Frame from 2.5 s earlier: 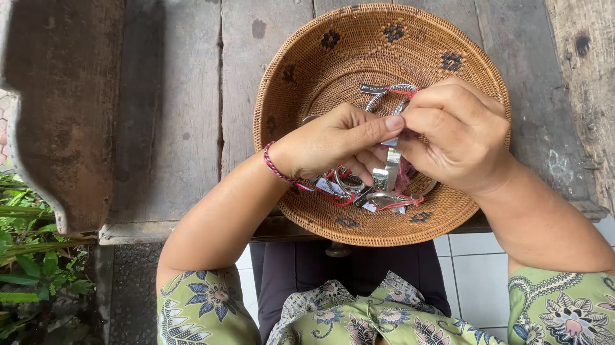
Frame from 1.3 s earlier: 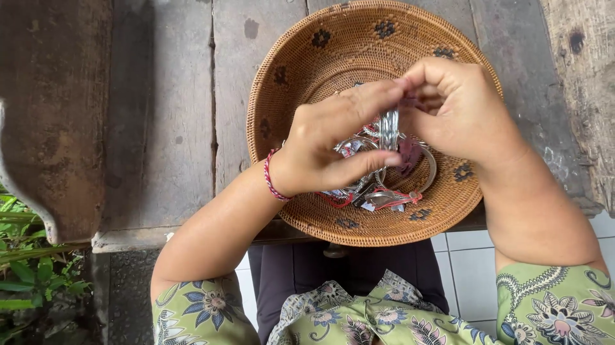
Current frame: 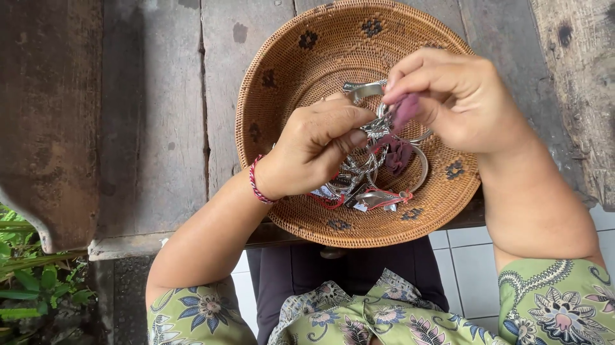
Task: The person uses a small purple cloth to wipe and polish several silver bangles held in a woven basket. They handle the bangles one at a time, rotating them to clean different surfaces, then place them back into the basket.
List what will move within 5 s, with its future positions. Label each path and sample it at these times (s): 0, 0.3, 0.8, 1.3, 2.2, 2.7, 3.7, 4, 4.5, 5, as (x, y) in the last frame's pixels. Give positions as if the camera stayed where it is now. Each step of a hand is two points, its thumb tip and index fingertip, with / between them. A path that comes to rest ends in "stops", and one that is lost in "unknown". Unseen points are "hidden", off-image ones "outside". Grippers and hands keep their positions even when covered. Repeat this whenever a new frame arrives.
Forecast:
wide engraved silver cuff bangle: (370, 109) (370, 123) hidden hidden (358, 110) (360, 109) (364, 110) (366, 111) (363, 104) (348, 86)
small purple cloth: (406, 109) (396, 129) (379, 140) (378, 138) (379, 127) (381, 133) (393, 129) (436, 53) (379, 168) (376, 159)
left hand: (362, 133)/(376, 123) (361, 131)/(378, 124) (371, 141)/(366, 148) (369, 140)/(361, 149) (359, 127)/(374, 133) (364, 127)/(374, 122) (368, 134)/(373, 138) (342, 111)/(346, 124) (337, 101)/(344, 110) (334, 90)/(337, 94)
right hand: (400, 106)/(389, 102) (394, 143)/(387, 128) (376, 151)/(380, 138) (377, 152)/(376, 137) (386, 124)/(375, 112) (384, 128)/(382, 115) (386, 139)/(390, 138) (434, 59)/(412, 67) (389, 110)/(380, 104) (382, 156)/(372, 168)

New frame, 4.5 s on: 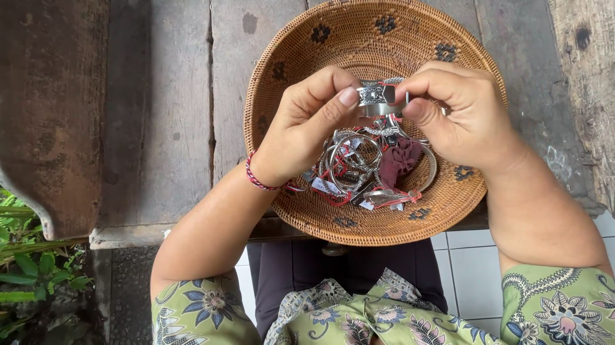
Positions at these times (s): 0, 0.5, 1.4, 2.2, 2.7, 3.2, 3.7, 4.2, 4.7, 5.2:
wide engraved silver cuff bangle: (379, 100) (364, 80) (386, 107) (401, 136) (407, 150) (402, 148) (402, 146) (394, 139) (385, 122) (389, 97)
small purple cloth: (390, 167) (388, 157) (406, 94) (400, 105) (399, 130) (414, 114) (406, 115) (405, 111) (422, 108) (429, 126)
left hand: (353, 95)/(359, 105) (350, 84)/(352, 89) (382, 126)/(375, 80) (403, 174)/(406, 107) (395, 188)/(407, 107) (393, 190)/(400, 101) (398, 186)/(398, 106) (393, 175)/(399, 141) (378, 155)/(390, 138) (363, 100)/(375, 132)
right hand: (404, 107)/(395, 101) (392, 154)/(382, 166) (415, 88)/(398, 84) (396, 100)/(412, 97) (383, 136)/(418, 136) (404, 125)/(420, 118) (397, 108)/(425, 114) (409, 108)/(410, 101) (415, 105)/(404, 113) (424, 117)/(412, 118)

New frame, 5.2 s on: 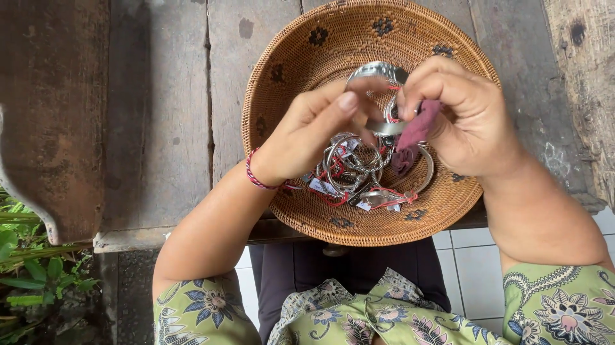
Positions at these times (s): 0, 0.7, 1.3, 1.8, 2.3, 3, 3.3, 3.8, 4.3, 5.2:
wide engraved silver cuff bangle: (381, 98) (382, 87) (388, 117) (383, 128) (382, 126) (385, 131) (378, 123) (368, 109) (377, 110) (378, 112)
small purple cloth: (418, 125) (466, 64) (419, 107) (423, 124) (407, 136) (413, 120) (389, 122) (391, 110) (392, 120) (397, 125)
left hand: (355, 101)/(369, 132) (358, 118)/(381, 122) (370, 134)/(374, 132) (374, 141)/(377, 136) (378, 148)/(371, 154) (373, 146)/(365, 154) (370, 125)/(368, 129) (371, 121)/(364, 127) (374, 128)/(366, 135) (369, 135)/(374, 136)
right hand: (415, 116)/(405, 118) (471, 53)/(449, 47) (416, 94)/(404, 107) (421, 107)/(426, 133) (384, 151)/(398, 144) (400, 118)/(402, 117) (374, 139)/(377, 102) (399, 136)/(385, 102) (381, 126)/(381, 110) (401, 134)/(386, 108)

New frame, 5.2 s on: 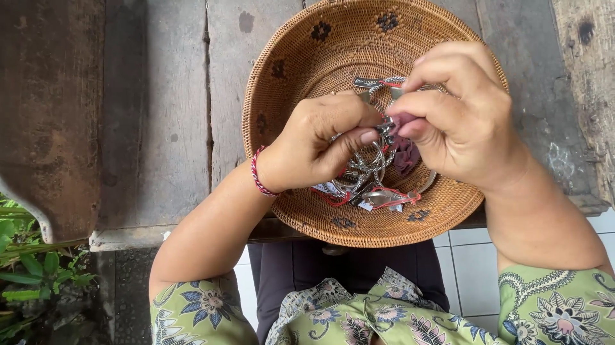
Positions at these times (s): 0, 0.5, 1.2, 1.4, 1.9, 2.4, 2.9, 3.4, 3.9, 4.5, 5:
wide engraved silver cuff bangle: (382, 111) (388, 119) (382, 118) (386, 121) (388, 117) (393, 116) (383, 115) (391, 130) (389, 108) (379, 114) (375, 111)
small purple cloth: (403, 125) (417, 120) (409, 130) (410, 127) (419, 122) (419, 105) (417, 112) (416, 102) (427, 100) (418, 124) (395, 130)
left hand: (373, 135)/(378, 135) (364, 130)/(365, 138) (363, 131)/(365, 142) (375, 144)/(375, 152) (363, 139)/(371, 145) (343, 135)/(382, 147) (363, 134)/(376, 136) (374, 146)/(366, 154) (363, 138)/(378, 128) (373, 136)/(363, 149) (381, 137)/(370, 147)
right hand: (407, 134)/(391, 106) (423, 127)/(408, 122) (418, 119)/(400, 97) (420, 130)/(402, 117) (416, 126)/(399, 114) (425, 101)/(422, 93) (411, 119)/(402, 108) (419, 90)/(414, 116) (429, 106)/(415, 105) (421, 128)/(394, 103) (390, 137)/(377, 111)

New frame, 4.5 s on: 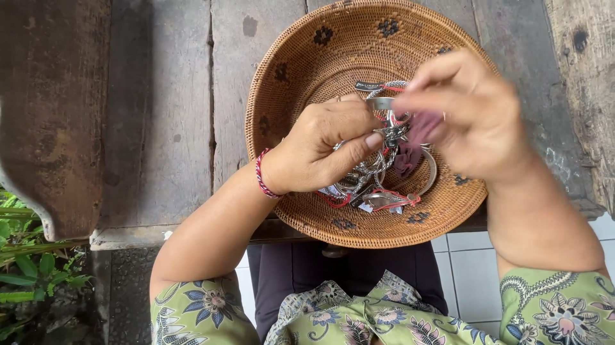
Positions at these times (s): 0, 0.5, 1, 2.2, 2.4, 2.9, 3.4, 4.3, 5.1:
wide engraved silver cuff bangle: (384, 117) (380, 113) (382, 112) (378, 105) (388, 112) (386, 108) (378, 107) (390, 115) (382, 110)
small purple cloth: (422, 127) (400, 133) (397, 127) (397, 112) (406, 108) (402, 112) (391, 129) (418, 122) (400, 124)
left hand: (379, 138)/(368, 150) (386, 139)/(375, 149) (388, 138)/(374, 152) (382, 127)/(361, 141) (383, 134)/(355, 148) (384, 133)/(363, 147) (385, 135)/(378, 144) (383, 137)/(381, 146) (383, 131)/(385, 136)
right hand: (425, 131)/(399, 106) (395, 140)/(382, 114) (393, 141)/(387, 116) (393, 121)/(389, 101) (416, 114)/(397, 96) (401, 121)/(390, 100) (387, 135)/(382, 109) (421, 121)/(404, 106) (399, 135)/(393, 117)

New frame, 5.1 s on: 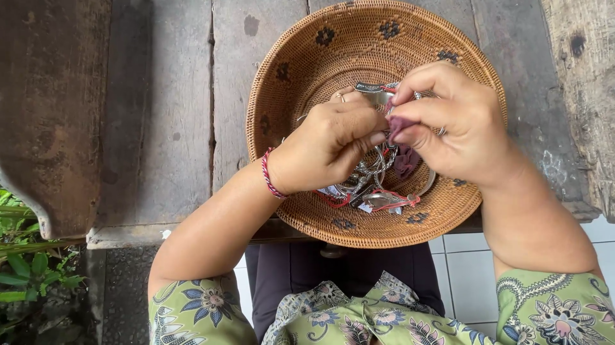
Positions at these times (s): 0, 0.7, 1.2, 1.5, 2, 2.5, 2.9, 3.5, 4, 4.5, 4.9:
wide engraved silver cuff bangle: (381, 111) (390, 121) (383, 112) (395, 122) (393, 121) (390, 118) (385, 113) (388, 109) (388, 112) (386, 118) (383, 111)
small purple cloth: (399, 126) (421, 122) (396, 132) (429, 121) (427, 119) (402, 134) (402, 122) (407, 116) (419, 101) (412, 116) (409, 114)
left hand: (382, 133)/(384, 137) (374, 140)/(382, 145) (364, 140)/(375, 146) (375, 142)/(377, 151) (371, 129)/(378, 141) (377, 140)/(377, 150) (376, 122)/(362, 135) (376, 128)/(381, 134) (372, 125)/(376, 133) (384, 131)/(372, 141) (380, 127)/(379, 133)
right hand: (397, 136)/(391, 118) (418, 128)/(402, 117) (381, 145)/(392, 131) (425, 134)/(409, 120) (422, 130)/(416, 121) (386, 146)/(396, 130) (392, 114)/(384, 93) (398, 106)/(398, 103) (423, 102)/(402, 87) (416, 119)/(402, 112) (399, 112)/(395, 100)

